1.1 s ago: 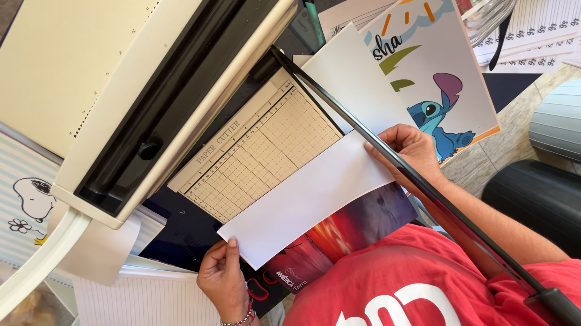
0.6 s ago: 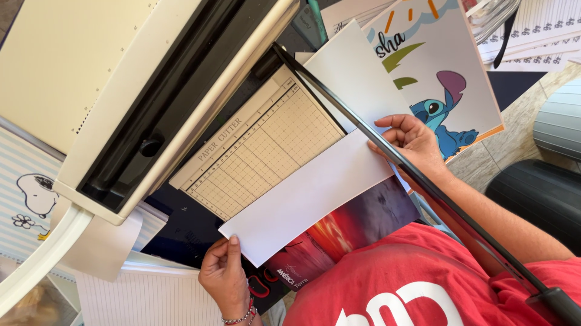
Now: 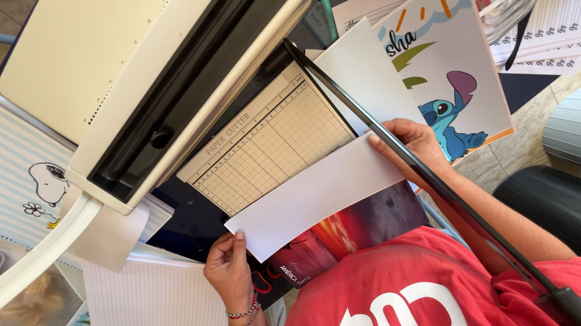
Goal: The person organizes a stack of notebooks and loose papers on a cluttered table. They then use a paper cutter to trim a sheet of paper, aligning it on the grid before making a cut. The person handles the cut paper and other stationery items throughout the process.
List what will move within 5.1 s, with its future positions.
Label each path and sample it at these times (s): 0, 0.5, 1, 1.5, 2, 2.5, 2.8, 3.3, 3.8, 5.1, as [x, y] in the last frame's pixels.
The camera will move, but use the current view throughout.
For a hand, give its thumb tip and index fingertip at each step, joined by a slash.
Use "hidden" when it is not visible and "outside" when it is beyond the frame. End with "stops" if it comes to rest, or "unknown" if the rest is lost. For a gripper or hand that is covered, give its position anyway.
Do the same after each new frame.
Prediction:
folded sunset-print sheet with white back: [332, 210] [329, 210] [330, 209] [326, 211] [324, 214] [325, 205] [323, 200] [329, 205] [336, 207] [316, 201]
left hand: [240, 235]/[238, 238] [242, 232]/[241, 236] [242, 225]/[241, 233] [245, 220]/[239, 217] [239, 225]/[238, 223] [325, 202]/[317, 181] [289, 200]/[253, 178] [231, 208]/[224, 205] [217, 217]/[213, 200] [298, 196]/[277, 172]
right hand: [371, 136]/[371, 138] [375, 129]/[384, 136] [374, 121]/[382, 125] [261, 249]/[239, 227] [362, 160]/[380, 110] [366, 134]/[373, 111] [365, 133]/[372, 115] [370, 141]/[374, 127] [385, 135]/[388, 128] [323, 180]/[309, 170]

